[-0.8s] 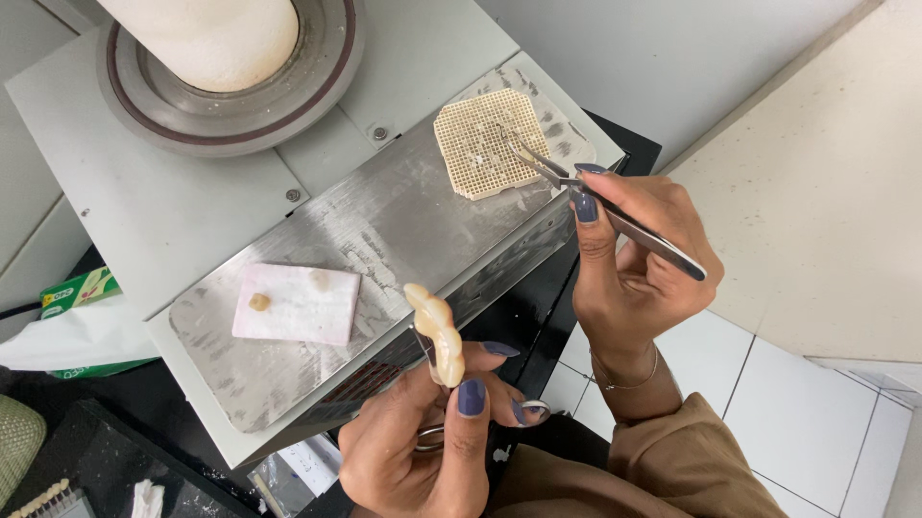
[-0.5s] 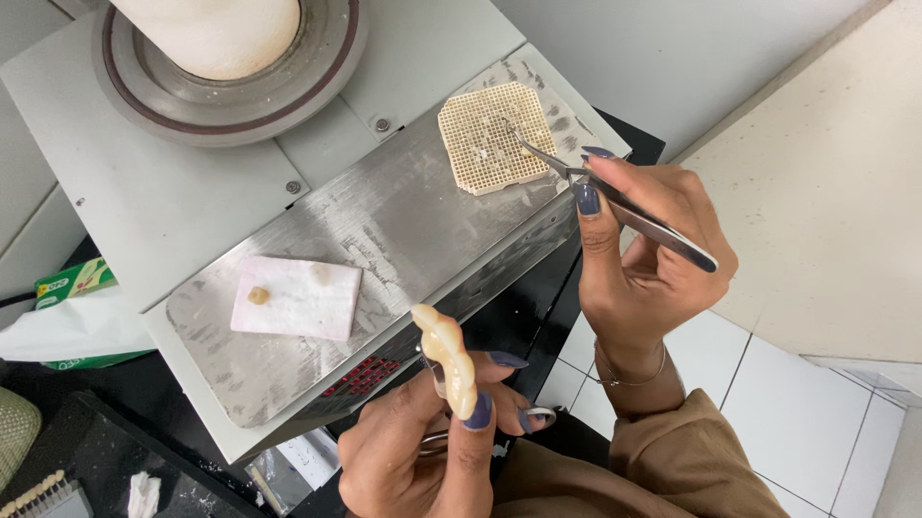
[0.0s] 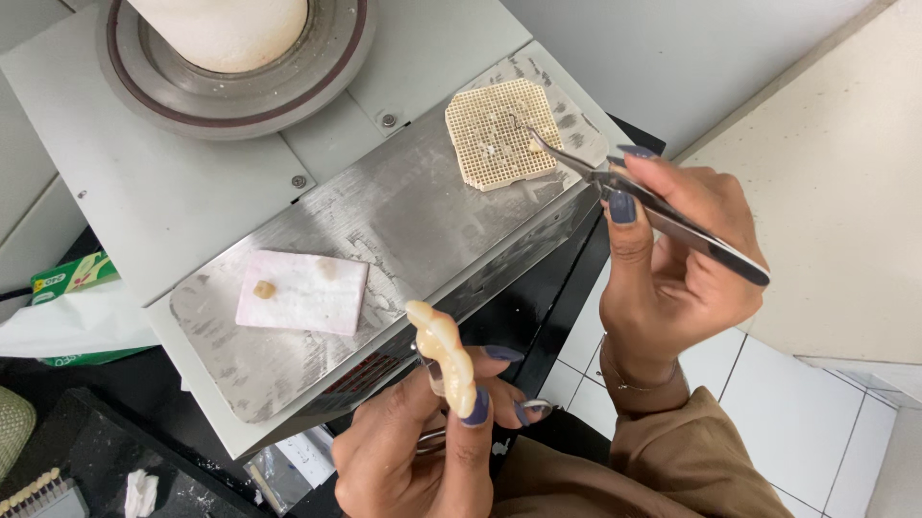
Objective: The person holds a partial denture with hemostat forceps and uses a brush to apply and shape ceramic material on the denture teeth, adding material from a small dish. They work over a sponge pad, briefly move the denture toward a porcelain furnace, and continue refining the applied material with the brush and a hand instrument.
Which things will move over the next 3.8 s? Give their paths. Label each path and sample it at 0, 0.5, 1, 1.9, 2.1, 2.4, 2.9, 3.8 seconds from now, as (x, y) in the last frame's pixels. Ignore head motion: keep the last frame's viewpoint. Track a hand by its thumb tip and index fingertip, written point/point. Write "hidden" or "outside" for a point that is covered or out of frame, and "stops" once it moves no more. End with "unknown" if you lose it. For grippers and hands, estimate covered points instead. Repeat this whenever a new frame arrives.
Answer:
metal tweezers: (648, 206) (643, 221) (641, 208) (627, 194) (627, 194) (632, 198) (697, 332) outside
partial denture: (445, 355) (442, 391) (443, 415) (461, 442) (462, 446) (460, 447) (378, 511) hidden
hemostat forceps: (447, 417) (434, 431) (434, 446) (446, 456) (446, 459) (444, 460) outside outside
left hand: (473, 375)/(483, 355) (462, 394)/(462, 375) (467, 403)/(469, 387) (467, 421)/(474, 394) (466, 418)/(469, 392) (473, 410)/(472, 394) outside/(443, 490) outside
right hand: (609, 187)/(640, 165) (609, 199)/(624, 193) (615, 184)/(630, 168) (599, 174)/(615, 157) (596, 176)/(612, 159) (598, 171)/(613, 163) (670, 325)/(695, 300) outside

